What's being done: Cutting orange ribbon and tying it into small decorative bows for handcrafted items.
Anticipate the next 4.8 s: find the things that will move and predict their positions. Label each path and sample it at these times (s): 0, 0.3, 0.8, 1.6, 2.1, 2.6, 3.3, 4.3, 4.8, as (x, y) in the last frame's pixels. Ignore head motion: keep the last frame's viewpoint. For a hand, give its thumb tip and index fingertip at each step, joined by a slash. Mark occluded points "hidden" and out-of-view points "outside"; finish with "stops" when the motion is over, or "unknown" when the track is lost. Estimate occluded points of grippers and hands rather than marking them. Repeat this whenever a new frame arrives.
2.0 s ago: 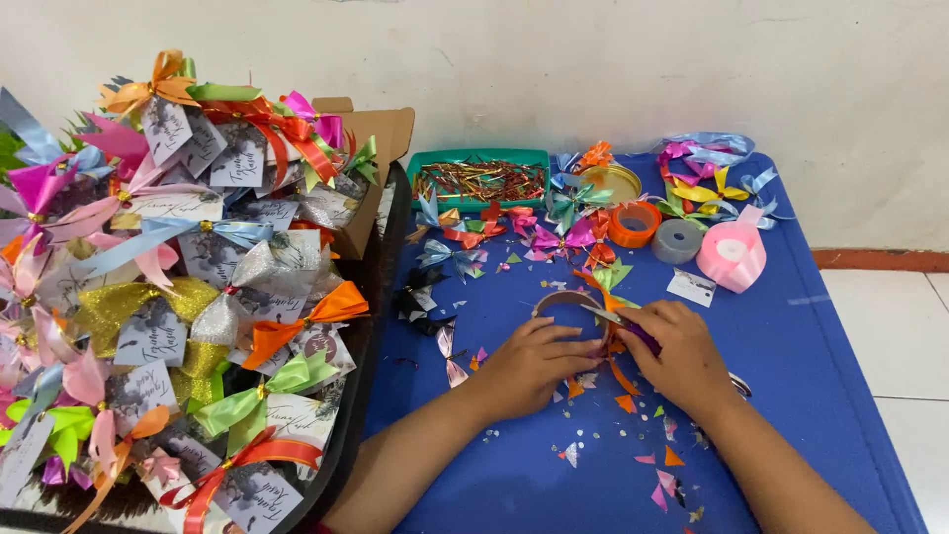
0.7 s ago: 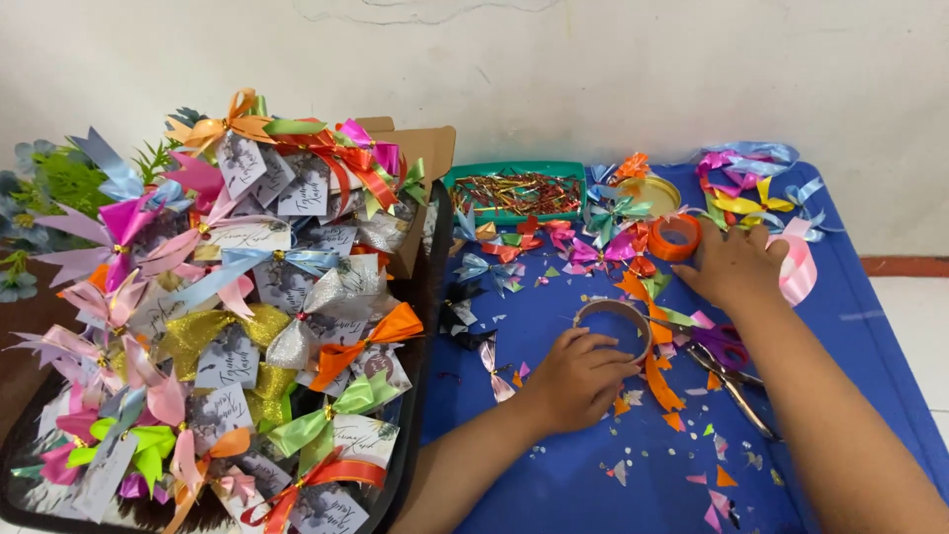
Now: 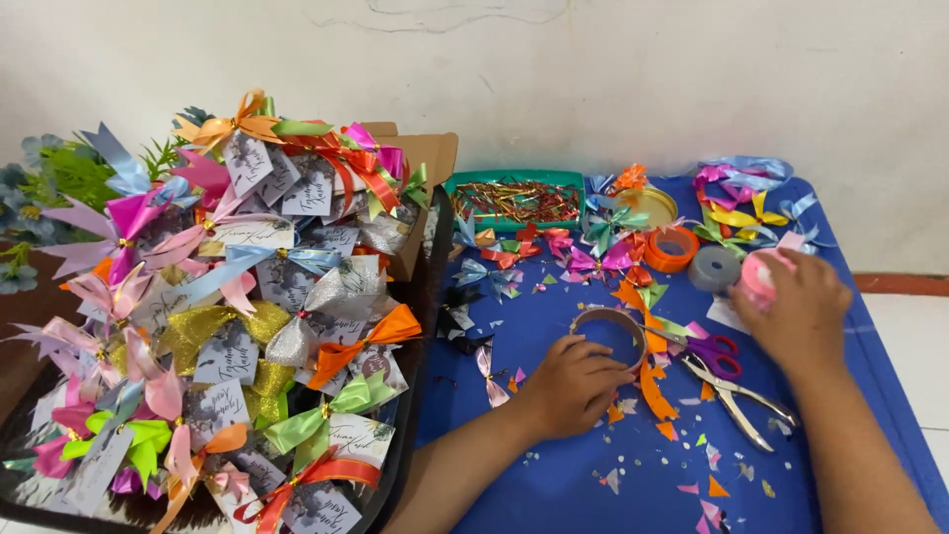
orange ribbon roll: (670, 249) (670, 249) (663, 248) (647, 349) (623, 372) (593, 366) (595, 387) (595, 393) (585, 410)
left hand: (610, 390)/(628, 375) (609, 391)/(629, 377) (612, 395)/(632, 380) (621, 398)/(628, 339) (621, 405)/(626, 338) (603, 387)/(608, 340) (615, 394)/(617, 362) (612, 401)/(610, 375) (604, 380)/(603, 383)
right hand: (736, 293)/(760, 255) (708, 304)/(727, 271) (670, 271)/(684, 253) (675, 364)/(655, 344) (644, 380)/(641, 402) (698, 348)/(683, 354) (787, 321)/(778, 332) outside outside

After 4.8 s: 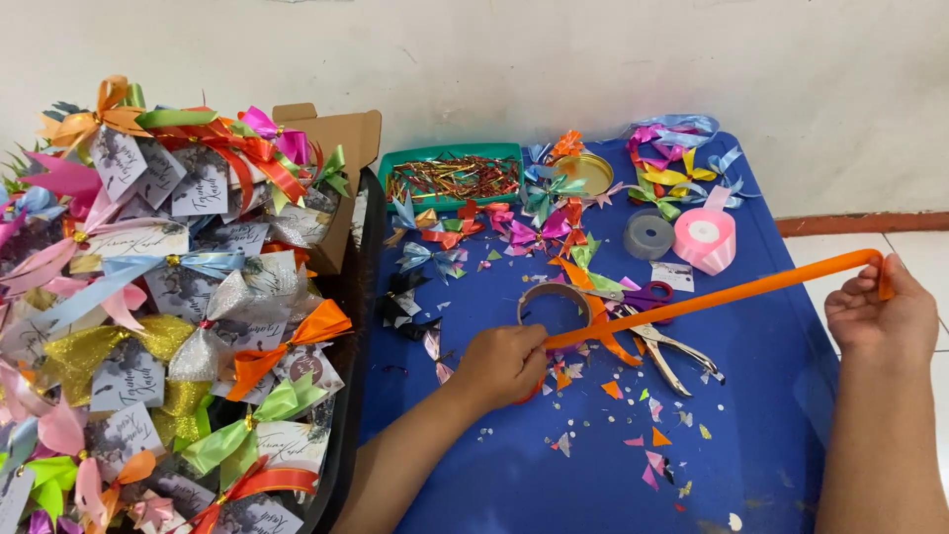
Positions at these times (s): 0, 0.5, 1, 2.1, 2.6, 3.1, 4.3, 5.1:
orange ribbon roll: (531, 380) (530, 378) (503, 346) (546, 364) (548, 354) (545, 366) (518, 357) (476, 318)
left hand: (540, 350)/(540, 353) (536, 345)/(540, 347) (502, 313)/(514, 315) (556, 353)/(549, 357) (578, 385)/(557, 324) (537, 359)/(546, 348) (546, 352)/(514, 378) (475, 300)/(469, 326)
right hand: (908, 261)/(884, 251) (926, 259)/(894, 249) (756, 251)/(779, 223) (564, 377)/(565, 316) (580, 356)/(574, 329) (577, 381)/(576, 372) (638, 340)/(629, 349) (804, 269)/(811, 259)

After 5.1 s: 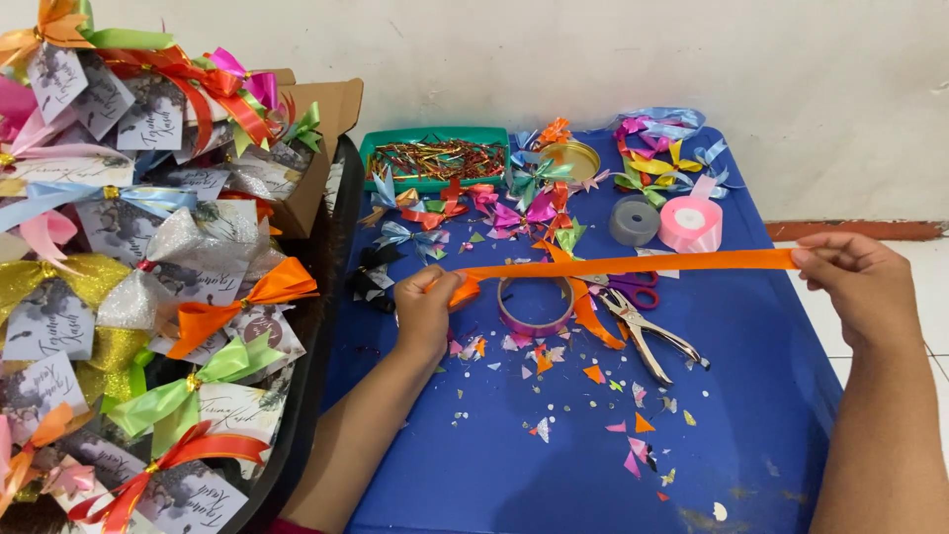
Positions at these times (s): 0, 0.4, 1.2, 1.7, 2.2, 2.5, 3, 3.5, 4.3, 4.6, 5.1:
purple-handled scissors: (621, 285) (621, 285) (621, 285) (654, 289) (681, 292) (691, 246) (546, 344) (535, 348) stops
orange ribbon roll: (458, 292) (462, 296) (468, 299) (467, 300) (469, 301) (471, 303) (473, 303) (478, 309) stops
left hand: (457, 274)/(450, 300) (463, 281)/(454, 302) (468, 284)/(466, 301) (464, 284)/(458, 304) (466, 283)/(463, 302) (468, 284)/(466, 304) (472, 288)/(466, 310) (476, 294)/(473, 315) (487, 304)/(475, 329) (486, 304)/(477, 327) (480, 300)/(475, 323)
right hand: (800, 252)/(808, 243) (808, 250)/(823, 226) (659, 296)/(652, 286) (671, 308)/(677, 295) (710, 312)/(710, 301) (704, 262)/(696, 233) (557, 349)/(534, 389) (534, 360)/(544, 404) (532, 358)/(539, 405) (537, 353)/(537, 399) (533, 359)/(545, 403)

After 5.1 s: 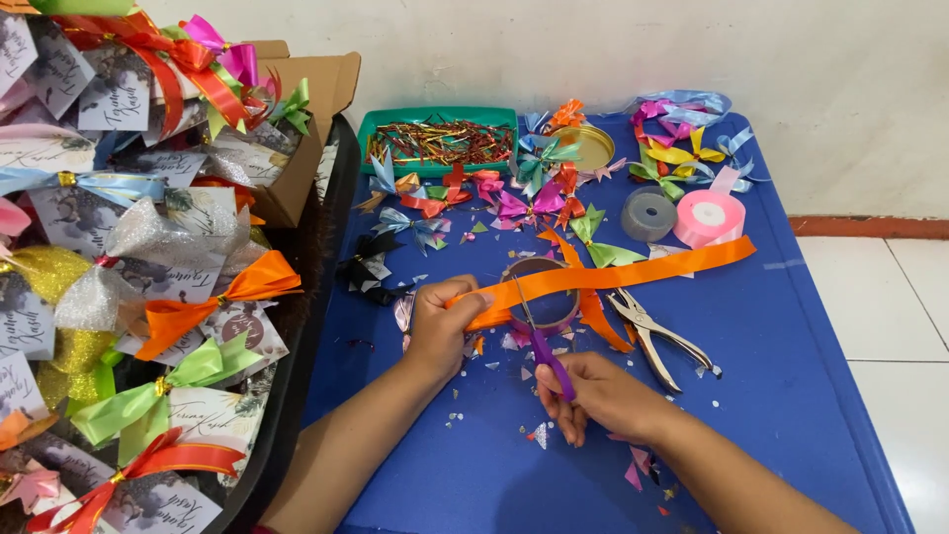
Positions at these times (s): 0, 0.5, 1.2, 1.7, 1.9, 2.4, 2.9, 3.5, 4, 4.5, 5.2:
purple-handled scissors: (541, 347) (541, 348) (541, 349) (554, 340) (597, 309) (803, 232) (778, 234) (598, 318) (601, 288) (587, 345) (614, 298)
orange ribbon roll: (483, 314) (483, 312) (485, 312) (448, 274) (470, 288) (480, 302) (459, 288) stops
cut strip of orange ribbon: hidden hidden hidden (634, 277) (634, 277) (638, 275) (634, 269) (621, 353) (647, 384) (543, 365) (476, 296)
left hand: (484, 298)/(478, 323) (482, 298)/(475, 322) (483, 299)/(473, 323) (465, 266)/(448, 299) (491, 294)/(467, 305) (506, 290)/(497, 285) (527, 312)/(527, 282) (552, 347)/(568, 329) (561, 411)/(580, 395) (585, 431)/(585, 414) (514, 287)/(532, 280)
right hand: (539, 365)/(549, 410) (536, 368)/(551, 407) (534, 369)/(553, 408) (549, 355)/(556, 392) (597, 316)/(567, 342) (761, 247)/(792, 250) (733, 244)/(779, 231) (575, 336)/(597, 313) (621, 330)/(629, 276) (555, 369)/(567, 334) (579, 316)/(600, 290)

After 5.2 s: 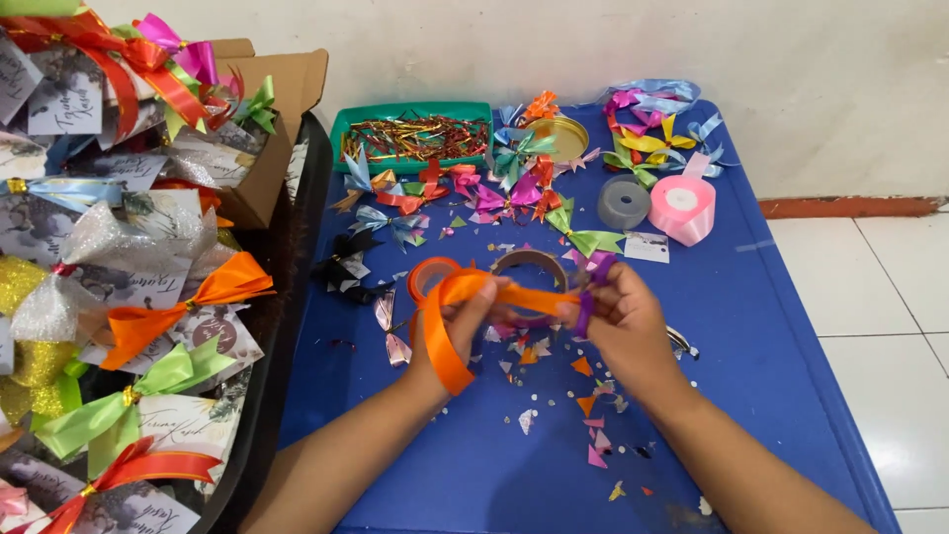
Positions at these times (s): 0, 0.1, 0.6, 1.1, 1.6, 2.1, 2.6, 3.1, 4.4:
purple-handled scissors: (589, 289) (606, 283) (723, 237) (569, 305) (613, 283) (546, 338) (541, 341) stops
cut strip of orange ribbon: (452, 294) (443, 287) (625, 290) (548, 400) (512, 426) (508, 403) stops
left hand: (489, 283)/(507, 275) (466, 270)/(493, 264) (439, 261)/(485, 269) (546, 348)/(544, 305) (497, 293)/(503, 304) (491, 289)/(489, 286) (492, 290)/(492, 291) (491, 290)/(491, 291) (483, 284)/(484, 285)
right hand: (555, 309)/(576, 282) (571, 294)/(597, 272) (672, 238)/(705, 245) (551, 327)/(567, 306) (576, 294)/(573, 293) (524, 369)/(553, 386) (521, 373)/(544, 389) (523, 375)/(541, 389) (525, 369)/(554, 399)

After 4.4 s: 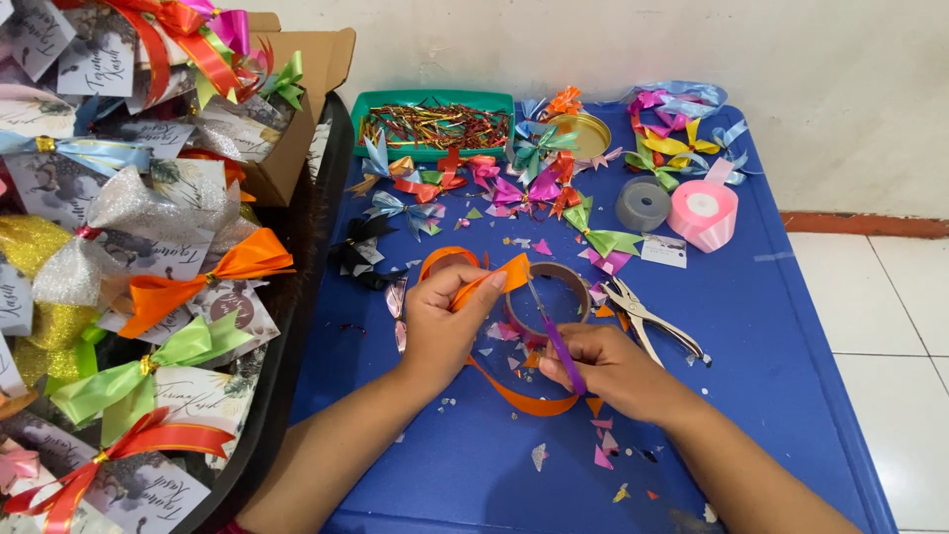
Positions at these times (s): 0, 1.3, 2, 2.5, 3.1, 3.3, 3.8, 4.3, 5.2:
purple-handled scissors: (553, 332) (558, 336) (557, 337) (558, 341) (578, 343) (594, 323) (573, 348) (569, 346) (579, 333)
left hand: (503, 275)/(503, 276) (508, 286)/(508, 291) (505, 285)/(507, 288) (515, 291)/(517, 301) (521, 301)/(523, 307) (519, 298)/(519, 305) (516, 294)/(514, 300) (523, 306)/(525, 314) (524, 303)/(528, 311)
right hand: (539, 363)/(566, 395) (546, 368)/(574, 395) (543, 367)/(581, 401) (542, 376)/(580, 404) (565, 375)/(603, 396) (576, 355)/(606, 380) (567, 385)/(605, 410) (558, 380)/(593, 408) (561, 363)/(587, 393)

